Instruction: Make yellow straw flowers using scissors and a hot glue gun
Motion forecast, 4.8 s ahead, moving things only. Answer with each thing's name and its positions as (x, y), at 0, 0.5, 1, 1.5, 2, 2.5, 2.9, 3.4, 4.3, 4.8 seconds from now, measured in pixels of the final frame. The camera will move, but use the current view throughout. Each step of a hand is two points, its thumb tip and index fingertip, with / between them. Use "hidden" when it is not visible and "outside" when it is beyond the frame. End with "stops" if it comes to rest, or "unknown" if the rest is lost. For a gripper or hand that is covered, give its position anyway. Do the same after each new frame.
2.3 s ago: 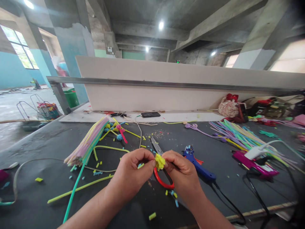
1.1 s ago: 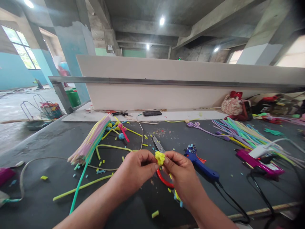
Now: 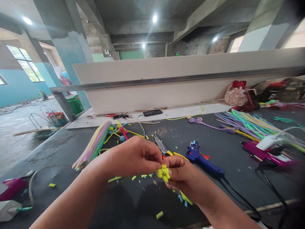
yellow straw flower with stem: (163, 173) (174, 159) (171, 154) (171, 154) (173, 166) (166, 163) (167, 165) (166, 162) (167, 162) (163, 173)
left hand: (157, 167)/(161, 172) (166, 161)/(167, 164) (167, 159)/(168, 162) (166, 155)/(166, 161) (165, 171)/(170, 173) (160, 161)/(165, 164) (160, 164)/(165, 167) (159, 160)/(162, 162) (161, 161)/(166, 160) (162, 168)/(166, 171)
right hand: (167, 173)/(168, 176) (176, 164)/(175, 167) (172, 159)/(173, 162) (172, 159)/(173, 159) (173, 164)/(174, 166) (169, 161)/(172, 166) (168, 162)/(171, 167) (169, 155)/(171, 164) (166, 154)/(171, 165) (162, 162)/(167, 172)

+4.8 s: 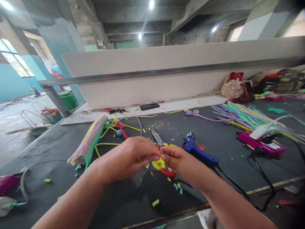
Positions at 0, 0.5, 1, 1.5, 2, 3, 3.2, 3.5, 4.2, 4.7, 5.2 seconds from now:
yellow straw flower with stem: (159, 163) (157, 172) (159, 161) (167, 145) (166, 142) (169, 145) (170, 146) (169, 147) (170, 146) (173, 148) (172, 148)
left hand: (157, 159)/(162, 161) (153, 164)/(158, 173) (155, 155)/(156, 162) (158, 148)/(157, 150) (162, 145)/(161, 149) (168, 148)/(166, 152) (169, 148)/(166, 152) (166, 146)/(163, 151) (169, 149)/(164, 150) (170, 152)/(166, 150) (169, 153)/(167, 155)
right hand: (158, 153)/(163, 163) (152, 163)/(157, 170) (158, 156)/(165, 164) (165, 143)/(168, 151) (168, 140)/(167, 147) (165, 143)/(167, 146) (167, 143)/(169, 145) (169, 143)/(168, 146) (169, 143)/(170, 145) (169, 145)/(171, 146) (168, 146)/(170, 147)

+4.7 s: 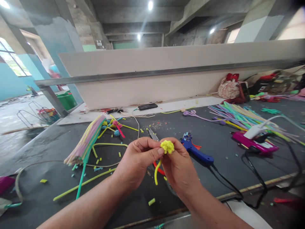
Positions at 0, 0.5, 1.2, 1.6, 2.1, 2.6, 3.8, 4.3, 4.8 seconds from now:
yellow straw flower with stem: (167, 147) (167, 147) (163, 151) (163, 148) (163, 147) (160, 143) (152, 153) (151, 152) (152, 160)
left hand: (165, 150)/(161, 149) (164, 152)/(162, 154) (157, 152)/(155, 154) (157, 149)/(158, 152) (161, 148)/(157, 146) (161, 148)/(162, 148) (150, 159)/(152, 157) (150, 155)/(146, 166) (150, 164)/(150, 174)
right hand: (164, 144)/(166, 145) (163, 145)/(165, 146) (160, 149)/(163, 153) (161, 145)/(164, 149) (160, 146)/(161, 150) (158, 144)/(156, 148) (153, 157)/(150, 150) (152, 158)/(149, 149) (154, 163)/(146, 149)

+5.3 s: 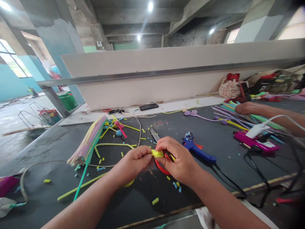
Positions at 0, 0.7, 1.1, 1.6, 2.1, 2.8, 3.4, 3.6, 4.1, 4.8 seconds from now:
yellow straw flower with stem: (157, 154) (153, 151) (153, 154) (152, 155) (148, 157) (152, 152) (144, 152) (148, 152) (151, 158) (152, 156)
left hand: (154, 157)/(154, 160) (151, 153)/(149, 161) (153, 156)/(152, 161) (150, 155)/(151, 159) (149, 158)/(147, 162) (150, 155)/(148, 161) (142, 157)/(141, 159) (146, 154)/(142, 159) (148, 159)/(146, 163) (149, 155)/(150, 157)
right hand: (157, 155)/(158, 154) (155, 160)/(151, 141) (154, 159)/(150, 151) (152, 161)/(149, 151) (148, 161)/(150, 158) (148, 156)/(152, 157) (153, 153)/(152, 144) (156, 148)/(153, 146) (153, 149)/(153, 154) (153, 148)/(153, 152)

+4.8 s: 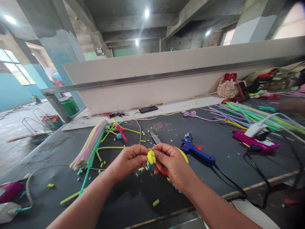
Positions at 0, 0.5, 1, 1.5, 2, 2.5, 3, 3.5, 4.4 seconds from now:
yellow straw flower with stem: (151, 157) (153, 159) (146, 147) (143, 145) (148, 143) (146, 133) (146, 132) (145, 132) (143, 131)
blue hot glue gun: (195, 150) (195, 150) (195, 150) (194, 150) (221, 125) (170, 164) (166, 166) (166, 165) (163, 167)
left hand: (148, 157)/(149, 159) (148, 159)/(147, 166) (143, 149)/(142, 155) (136, 147)/(138, 151) (136, 146)/(138, 150) (137, 145)/(139, 151) (137, 146)/(139, 152) (137, 146)/(139, 151) (137, 142)/(137, 149)
right hand: (151, 150)/(152, 154) (153, 149)/(151, 150) (207, 134)/(206, 125) (201, 156)/(198, 149) (213, 135)/(212, 131) (167, 180)/(162, 162) (167, 177)/(160, 167) (165, 175)/(160, 168) (168, 176)/(160, 169)

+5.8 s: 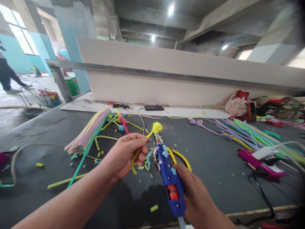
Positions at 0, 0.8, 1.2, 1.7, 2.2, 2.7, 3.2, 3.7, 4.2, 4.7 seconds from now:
yellow straw flower with stem: (157, 128) (160, 130) (160, 130) (157, 129) (163, 135) (178, 157) (178, 159) (177, 160) (171, 162) (171, 162)
blue hot glue gun: (169, 176) (186, 169) (184, 170) (198, 166) (198, 155) (205, 158) stops
left hand: (148, 140)/(147, 143) (149, 140)/(148, 142) (150, 140)/(149, 142) (149, 139)/(146, 141) (153, 149)/(152, 153) (163, 161)/(160, 167) (165, 164)/(160, 169) (168, 171)/(166, 157) (167, 168)/(162, 168) (164, 168)/(167, 166)
right hand: (174, 182)/(168, 175) (174, 173)/(170, 171) (173, 173)/(170, 177) (186, 171)/(182, 162) (198, 157)/(203, 150) (182, 166)/(183, 152) (184, 164)/(179, 155) (183, 164)/(179, 155) (177, 169)/(172, 159) (177, 169)/(171, 159)

